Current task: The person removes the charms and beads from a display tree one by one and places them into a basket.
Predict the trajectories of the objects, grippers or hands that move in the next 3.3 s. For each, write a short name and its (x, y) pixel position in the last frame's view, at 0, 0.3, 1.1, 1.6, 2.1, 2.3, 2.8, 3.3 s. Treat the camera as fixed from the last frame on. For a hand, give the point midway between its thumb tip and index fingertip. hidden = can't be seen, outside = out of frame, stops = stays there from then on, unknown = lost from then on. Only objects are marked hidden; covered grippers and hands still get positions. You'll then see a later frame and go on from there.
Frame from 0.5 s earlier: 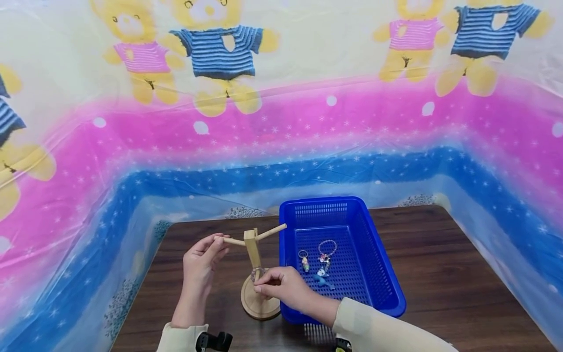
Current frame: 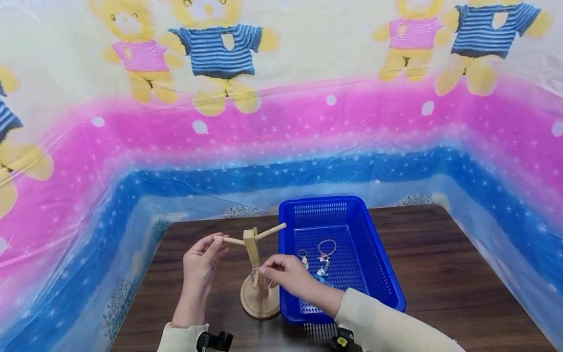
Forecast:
pale purple beaded loop charm: (256, 274) (257, 273) (257, 274) (257, 275) (256, 280) (256, 282) (255, 288) (255, 291)
right hand: (256, 268) (259, 261) (258, 268) (257, 271) (256, 273) (257, 275) (256, 278) (256, 280)

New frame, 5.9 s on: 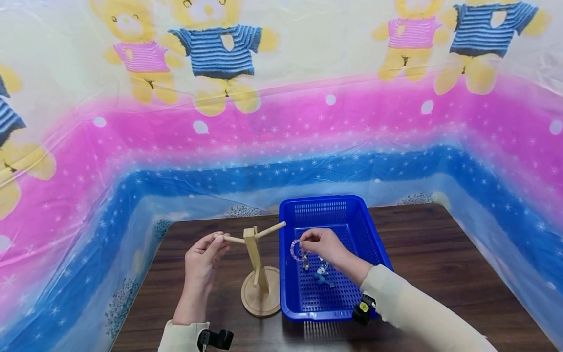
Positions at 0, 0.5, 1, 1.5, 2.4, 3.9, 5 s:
pale purple beaded loop charm: (298, 250) (304, 248) (308, 248) (310, 249) (310, 253) stops
right hand: (294, 240) (301, 238) (304, 237) (305, 239) (304, 243) (311, 243) (301, 222)

